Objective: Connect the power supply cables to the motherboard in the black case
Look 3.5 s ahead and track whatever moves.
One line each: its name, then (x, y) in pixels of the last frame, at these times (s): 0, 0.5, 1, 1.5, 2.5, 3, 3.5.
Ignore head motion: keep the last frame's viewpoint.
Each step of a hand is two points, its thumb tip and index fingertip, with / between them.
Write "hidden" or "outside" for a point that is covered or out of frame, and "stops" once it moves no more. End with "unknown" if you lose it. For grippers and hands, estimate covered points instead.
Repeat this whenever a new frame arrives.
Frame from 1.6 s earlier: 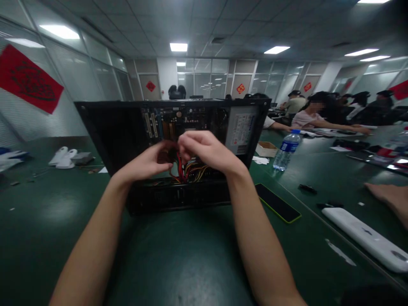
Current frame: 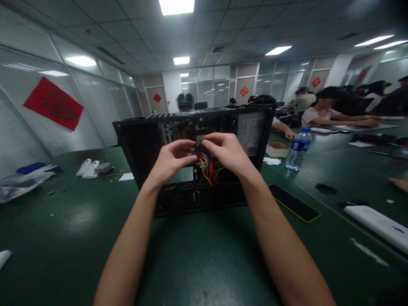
multicolored power supply cable bundle: (205, 164) (208, 170) (204, 170) (204, 170) (205, 174) stops
left hand: (199, 160)/(195, 145) (204, 173)/(203, 144) (198, 169)/(198, 149) (198, 168)/(198, 147) (196, 168)/(196, 173) (197, 168)/(195, 171) (200, 169)/(197, 171)
right hand: (202, 142)/(197, 143) (198, 151)/(192, 148) (197, 165)/(190, 150) (195, 163)/(189, 149) (203, 161)/(208, 163) (203, 160)/(208, 163) (204, 163)/(205, 168)

